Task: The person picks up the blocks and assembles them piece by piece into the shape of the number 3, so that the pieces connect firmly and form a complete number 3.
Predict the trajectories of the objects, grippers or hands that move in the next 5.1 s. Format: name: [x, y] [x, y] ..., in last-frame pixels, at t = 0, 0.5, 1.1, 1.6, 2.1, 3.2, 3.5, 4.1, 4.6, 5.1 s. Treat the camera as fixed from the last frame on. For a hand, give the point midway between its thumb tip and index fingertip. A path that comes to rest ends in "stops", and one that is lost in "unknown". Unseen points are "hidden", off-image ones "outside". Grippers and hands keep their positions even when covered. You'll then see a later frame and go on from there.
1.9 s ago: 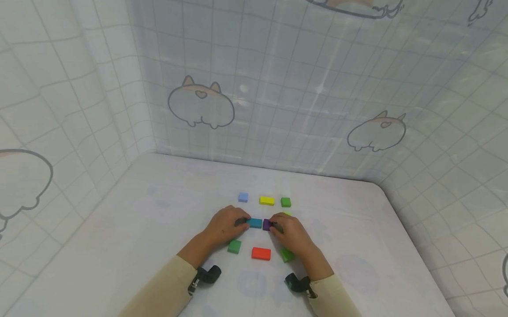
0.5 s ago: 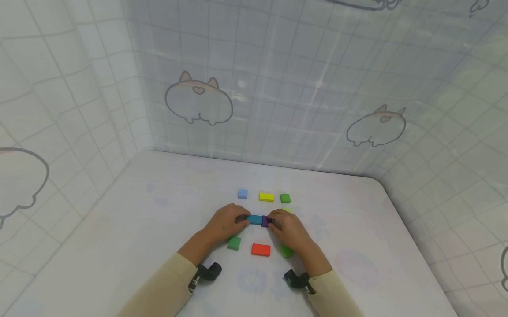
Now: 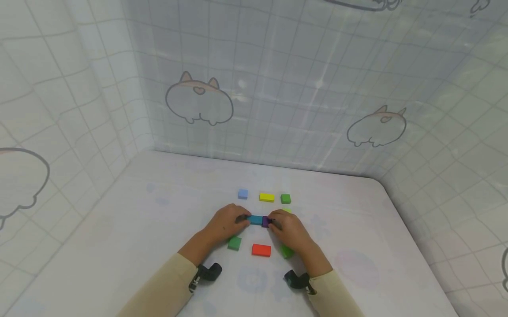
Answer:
right hand: [260, 225] [260, 225] [261, 223] [276, 215] [282, 214] [281, 215] [280, 216] [278, 216] stops

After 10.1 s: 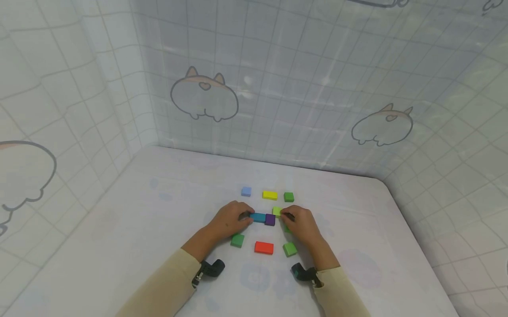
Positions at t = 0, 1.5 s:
right hand: [274, 217] [288, 226]

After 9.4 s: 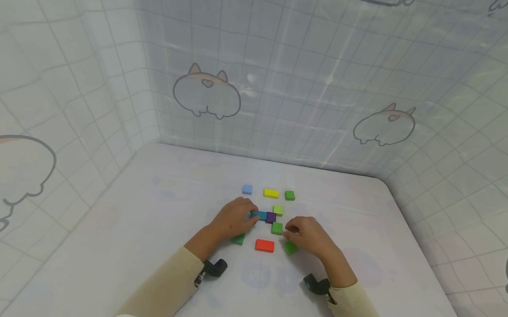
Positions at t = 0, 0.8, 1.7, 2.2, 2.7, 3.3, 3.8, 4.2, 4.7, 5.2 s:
green square block: [291, 247] [289, 246] [287, 244] [285, 243] [282, 242] stops
right hand: [277, 235] [284, 247] [282, 251] [278, 249] [275, 247] [273, 246] [270, 246] [271, 246] [274, 248] [274, 250]

